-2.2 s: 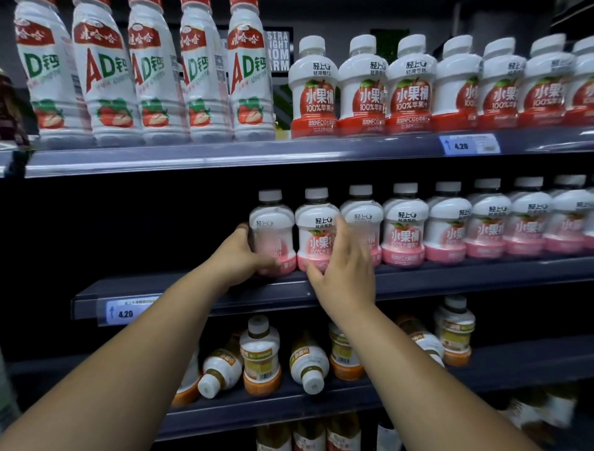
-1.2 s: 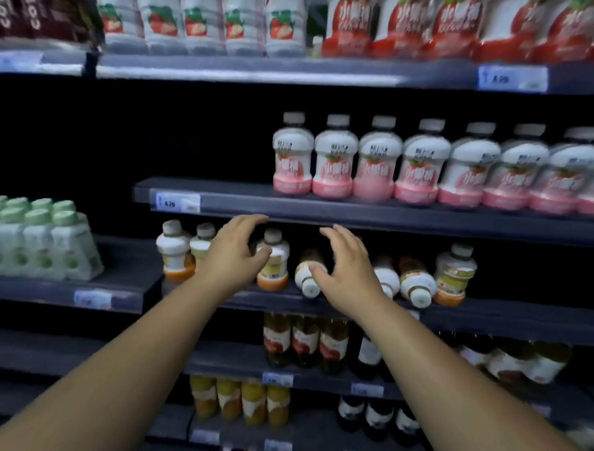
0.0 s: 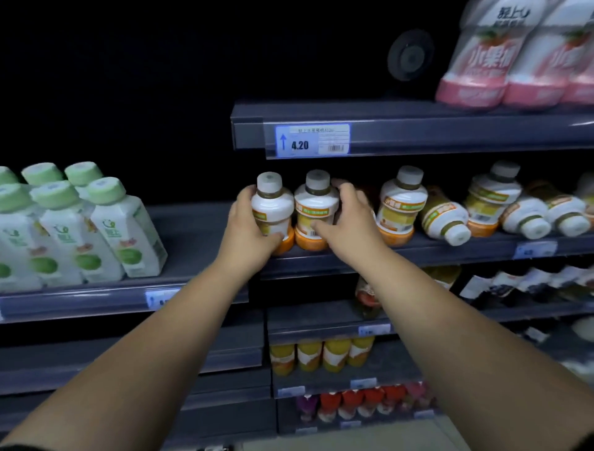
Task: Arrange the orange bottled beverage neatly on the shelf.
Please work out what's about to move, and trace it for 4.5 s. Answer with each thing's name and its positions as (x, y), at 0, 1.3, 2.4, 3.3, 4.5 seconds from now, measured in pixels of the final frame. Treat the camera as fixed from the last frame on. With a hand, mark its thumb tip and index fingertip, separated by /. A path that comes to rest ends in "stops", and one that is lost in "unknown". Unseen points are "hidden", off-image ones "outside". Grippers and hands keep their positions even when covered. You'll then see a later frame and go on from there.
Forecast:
orange juice bottle with white cap: (316, 211) (321, 213) (320, 213) (324, 213) (327, 214)
orange juice bottle with white cap: (349, 224) (349, 224) (349, 224) (349, 224) (360, 209)
left hand: (281, 233)/(262, 189) (286, 202)/(278, 181) (280, 201)/(271, 183) (308, 205)/(274, 169) (323, 232)/(327, 189)
right hand: (312, 224)/(331, 186) (312, 214)/(318, 164) (319, 212)/(317, 166) (327, 219)/(332, 164) (358, 239)/(361, 202)

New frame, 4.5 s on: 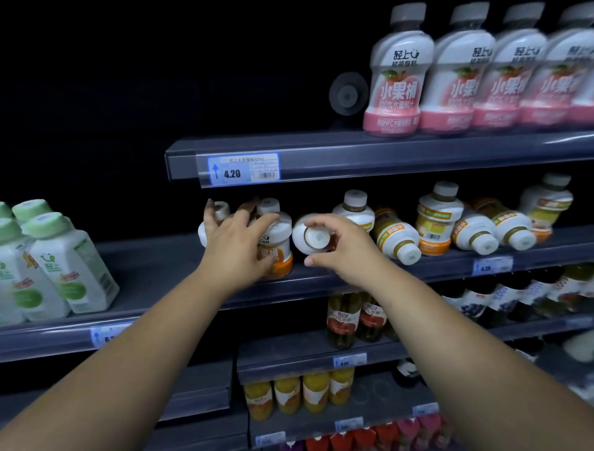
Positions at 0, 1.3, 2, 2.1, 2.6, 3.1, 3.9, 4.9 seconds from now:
orange juice bottle with white cap: (273, 239) (272, 238) (260, 233) stops
orange juice bottle with white cap: (354, 216) (354, 216) (352, 229) (355, 230) (355, 231) stops
left hand: (272, 257)/(273, 215) (264, 248)/(273, 225) (321, 242)/(318, 219) (319, 243)/(318, 221) (322, 240)/(320, 216) (325, 235)/(320, 212) (319, 240)/(324, 217) (358, 239)/(364, 210)
right hand: (304, 262)/(304, 226) (304, 240)/(303, 197) (351, 236)/(346, 196) (346, 236)/(355, 192) (366, 237)/(358, 193) (362, 227)/(354, 193) (372, 231)/(365, 192) (409, 256)/(413, 238)

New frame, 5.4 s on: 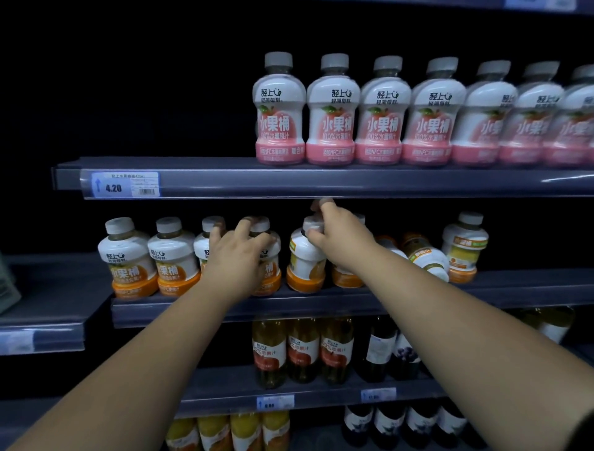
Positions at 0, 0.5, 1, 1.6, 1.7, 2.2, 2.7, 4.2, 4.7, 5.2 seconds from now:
orange juice bottle with white cap: (265, 257) (262, 257) (262, 257) (261, 257) (262, 258) (253, 252) stops
orange juice bottle with white cap: (307, 256) (303, 256) (301, 256) (301, 254) (301, 255) (303, 254) (301, 254) (297, 246) stops
orange juice bottle with white cap: (349, 270) (349, 270) (349, 270) (349, 270) (349, 270) (368, 250) (363, 253) stops
orange juice bottle with white cap: (390, 249) (390, 249) (390, 249) (390, 249) (390, 249) (390, 249) (390, 249) (390, 249) (392, 262) (386, 254)
left hand: (261, 263)/(270, 234) (255, 256)/(268, 235) (256, 255)/(268, 235) (264, 255)/(269, 235) (273, 254)/(279, 233) (308, 253)/(312, 231) (305, 251)/(312, 230) (335, 268)/(352, 237) stops
right hand: (311, 227)/(317, 209) (297, 241)/(302, 212) (306, 244)/(301, 215) (298, 247)/(304, 214) (311, 249)/(311, 216) (345, 248)/(360, 210) (346, 259)/(351, 212) (379, 291)/(374, 251) (402, 288)/(395, 271) (390, 234)/(393, 216)

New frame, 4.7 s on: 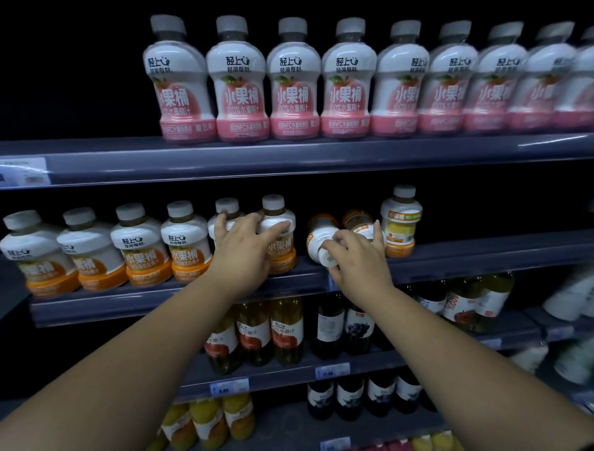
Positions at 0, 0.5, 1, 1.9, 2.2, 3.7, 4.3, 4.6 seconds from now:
orange juice bottle with white cap: (324, 241) (316, 232) (315, 233) (315, 232) (317, 232) (322, 233) (328, 233) (334, 230)
left hand: (263, 253)/(282, 219) (263, 249)/(283, 215) (264, 244)/(284, 212) (274, 235)/(284, 205) (310, 233)/(316, 199) (316, 233)/(324, 201) (319, 237)/(327, 204) (355, 241)/(367, 207)
right hand: (337, 266)/(329, 249) (320, 212)/(325, 193) (314, 249)/(323, 193) (337, 224)/(336, 187) (358, 248)/(359, 221) (335, 253)/(372, 219) (360, 244)/(383, 221) (390, 245)/(429, 208)

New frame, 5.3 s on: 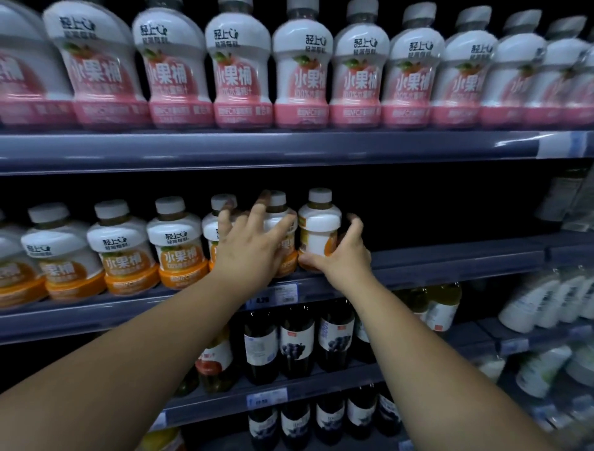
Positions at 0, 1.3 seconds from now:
left hand: (280, 249)/(283, 212) (243, 251)/(250, 207)

